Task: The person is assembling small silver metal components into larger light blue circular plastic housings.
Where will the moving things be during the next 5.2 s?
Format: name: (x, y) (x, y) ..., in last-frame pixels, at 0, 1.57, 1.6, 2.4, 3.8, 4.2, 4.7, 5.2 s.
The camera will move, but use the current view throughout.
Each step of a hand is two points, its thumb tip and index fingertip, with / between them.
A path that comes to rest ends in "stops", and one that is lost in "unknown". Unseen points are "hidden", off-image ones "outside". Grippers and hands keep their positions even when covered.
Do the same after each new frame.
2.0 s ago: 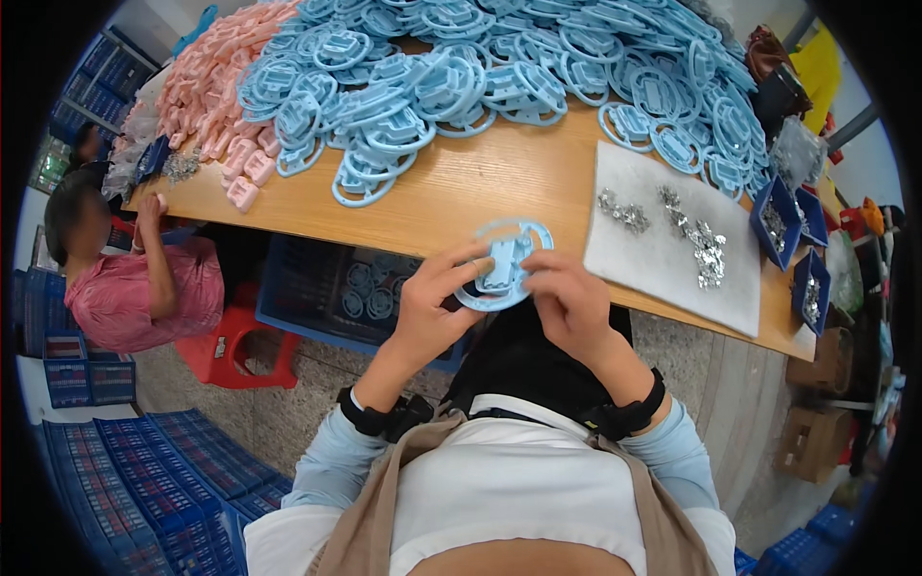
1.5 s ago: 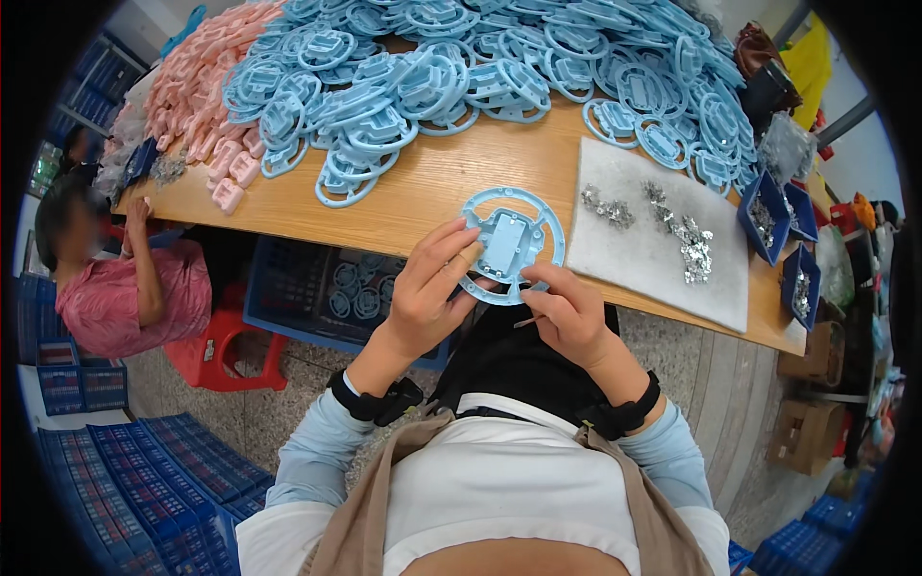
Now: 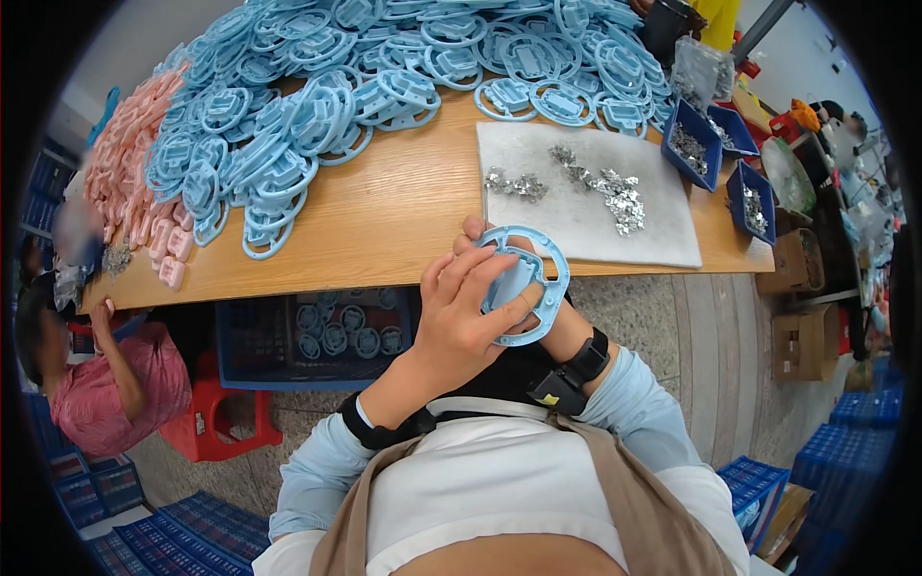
light blue circular plastic housing: hidden (253, 162) (253, 162) (270, 145) (353, 168) (379, 216) (397, 210) (388, 174)
thin metal hand tool: hidden (477, 250) (481, 247) hidden (554, 208) (571, 207) (582, 214) (643, 216)
left hand: (518, 318)/(536, 295) (202, 200)/(218, 198) (205, 186)/(219, 189) (259, 167)/(247, 158) (320, 183)/(317, 177) (354, 235)/(331, 220) (360, 214)/(361, 211) (341, 186)/(346, 180)
right hand: (493, 229)/(479, 234) (459, 268)/(446, 264) (462, 269)/(450, 264) unknown

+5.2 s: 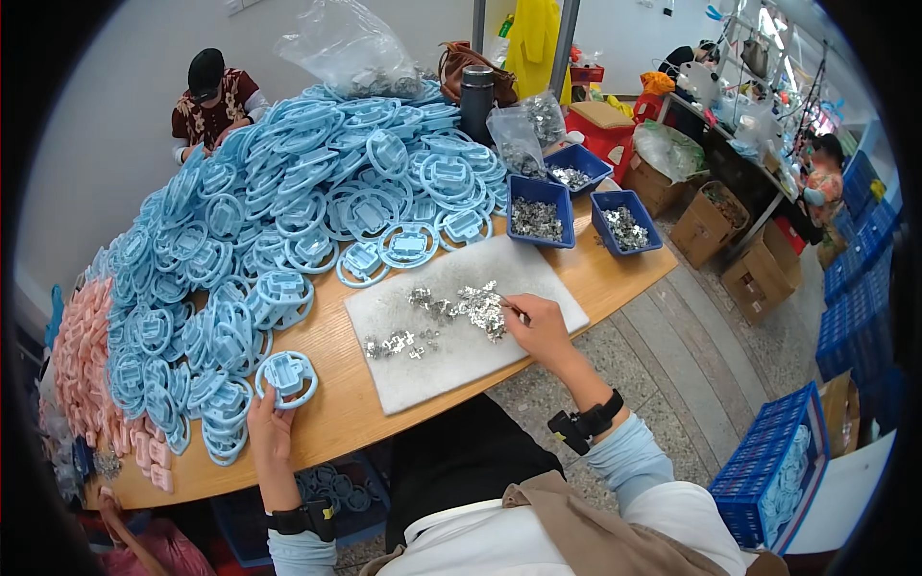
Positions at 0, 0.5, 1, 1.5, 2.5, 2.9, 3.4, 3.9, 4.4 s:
thin metal hand tool: (514, 310) (577, 312) (645, 350) (635, 388) hidden hidden (635, 426) hidden hidden
crumpled white tissue: hidden hidden hidden hidden (531, 324) (511, 325) (623, 379) (378, 440) (355, 373)
left hand: (265, 386)/(268, 377) (251, 398)/(236, 385) (267, 378)/(267, 362) (360, 356)/(365, 316) (524, 362)/(516, 360) (513, 339)/(501, 337) (608, 396)/(604, 400) (365, 455)/(347, 436) (350, 381)/(348, 379)
right hand: (508, 312)/(504, 303) (567, 304)/(565, 298) (635, 349)/(633, 348) (631, 383)/(631, 382) (623, 420)/(620, 419) (644, 425)/(640, 422) (625, 424)/(622, 423) (623, 405)/(619, 404) (649, 427)/(646, 426)

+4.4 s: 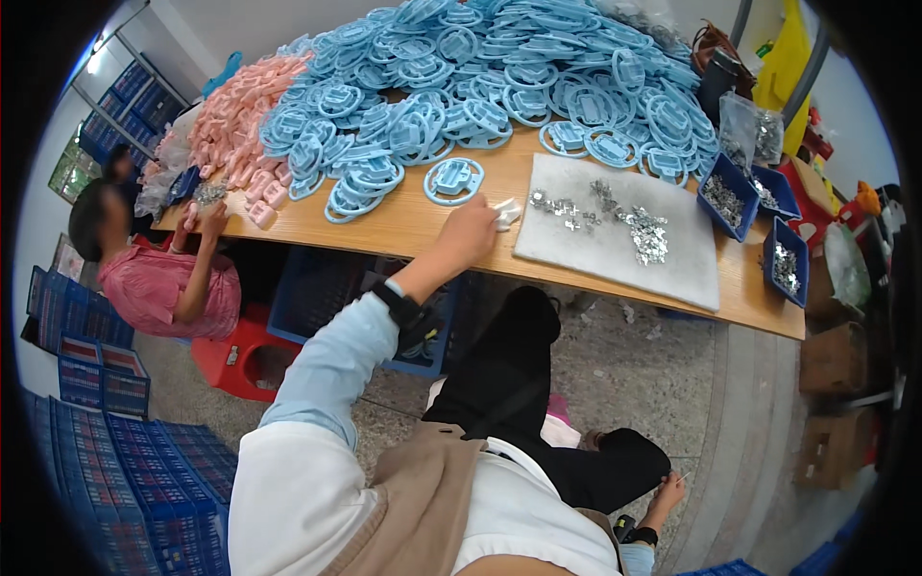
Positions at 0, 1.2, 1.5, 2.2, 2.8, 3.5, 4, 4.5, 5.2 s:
crumpled white tissue: (506, 213) (363, 222) (541, 359) (639, 322) hidden hidden hidden hidden hidden
left hand: (495, 219)/(495, 217) (357, 232)/(361, 227) (519, 363)/(518, 358) (631, 337)/(634, 317) (480, 352)/(472, 332) (443, 303)/(447, 294) (311, 226)/(295, 207) (329, 204)/(306, 185) (328, 205)/(312, 186)
right hand: (673, 472)/(671, 470) (670, 481)/(670, 478) (681, 464)/(679, 462) (644, 438)/(646, 434) (522, 420)/(518, 419) (613, 375)/(614, 379) (670, 360)/(671, 369) (633, 281)/(637, 295) (593, 231)/(592, 249)

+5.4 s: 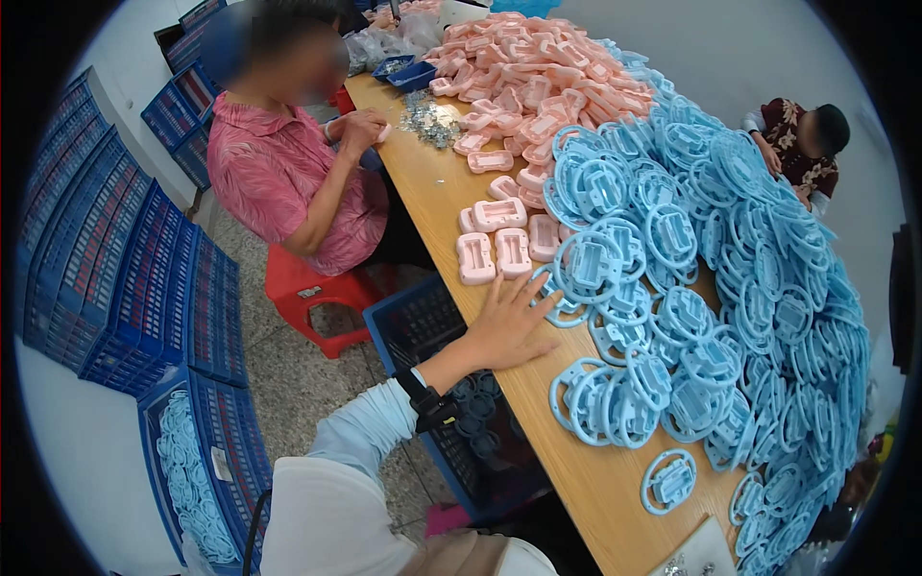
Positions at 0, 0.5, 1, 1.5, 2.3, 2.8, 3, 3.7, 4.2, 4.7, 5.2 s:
light blue circular plastic housing: (668, 481) (668, 481) (668, 481) (668, 481) (659, 466) (642, 567) stops
thin metal hand tool: hidden hidden hidden hidden outside (684, 567) (689, 571) (663, 560) (661, 560) (655, 560) (669, 563)
left hand: (555, 344)/(554, 292) (543, 331)/(540, 279) (553, 349)/(539, 313) (550, 344)/(540, 321) (635, 482)/(686, 452) outside/(678, 544) outside/(675, 546) outside/(663, 554) outside/(659, 556) outside/(658, 558) (625, 574)/(665, 549)
right hand: (687, 534)/(670, 532) outside/(681, 575) outside outside outside (682, 571)/(685, 564) (685, 570)/(691, 568) (656, 562)/(665, 558) (657, 561)/(666, 554) (652, 564)/(661, 557) (662, 567)/(671, 560)

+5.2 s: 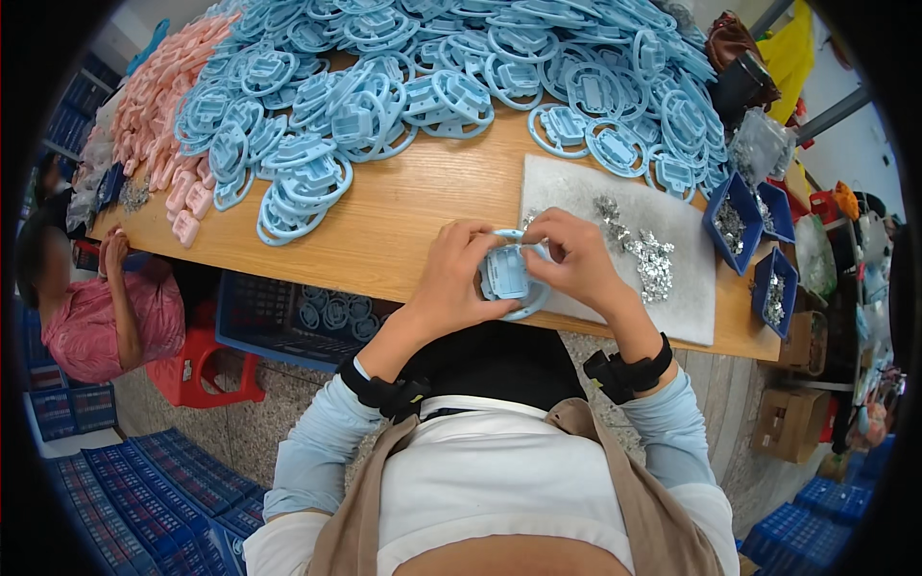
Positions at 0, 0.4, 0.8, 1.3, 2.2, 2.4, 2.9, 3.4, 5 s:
light blue circular plastic housing: (507, 274) (494, 272) (488, 267) (480, 252) (475, 261) (474, 260) (471, 261) (463, 256) (484, 227)
thin metal hand tool: (530, 245) (513, 241) (502, 244) (488, 253) (491, 220) hidden hidden hidden hidden
left hand: (509, 297)/(501, 237) (502, 299)/(491, 237) (493, 297)/(483, 227) (474, 224)/(475, 215) (476, 240)/(481, 231) (471, 244)/(475, 233) (468, 245)/(474, 235) (464, 241)/(466, 234) (481, 206)/(488, 203)
right hand: (531, 255)/(528, 241) (507, 252)/(505, 238) (508, 250)/(505, 239) (512, 244)/(515, 236) (495, 235)/(498, 223) (513, 264)/(507, 225) (506, 277)/(488, 238) (500, 275)/(485, 237) (708, 278)/(720, 273)

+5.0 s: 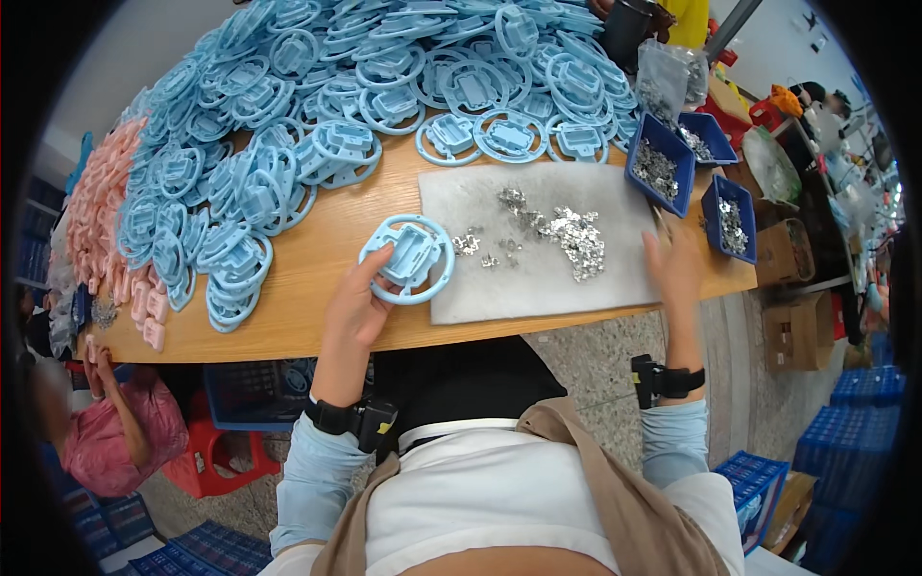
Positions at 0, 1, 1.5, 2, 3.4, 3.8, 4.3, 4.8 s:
light blue circular plastic housing: (408, 258) (357, 290) (399, 317) (392, 306) (406, 308) stops
thin metal hand tool: hidden (467, 235) (432, 236) (446, 246) hidden hidden (386, 293) hidden
white felt mat with metal parts: (545, 240) (442, 232) stops
left hand: (385, 244)/(396, 237) (338, 292)/(337, 277) (385, 315)/(387, 297) (379, 302)/(383, 282) (375, 285)/(394, 275) stops
right hand: (649, 232)/(662, 222) (465, 240)/(465, 232) (448, 236)/(450, 236) (440, 254)/(452, 250) (429, 297)/(406, 269) (422, 307)/(396, 288) (406, 290)/(398, 281) (440, 313)/(406, 290)

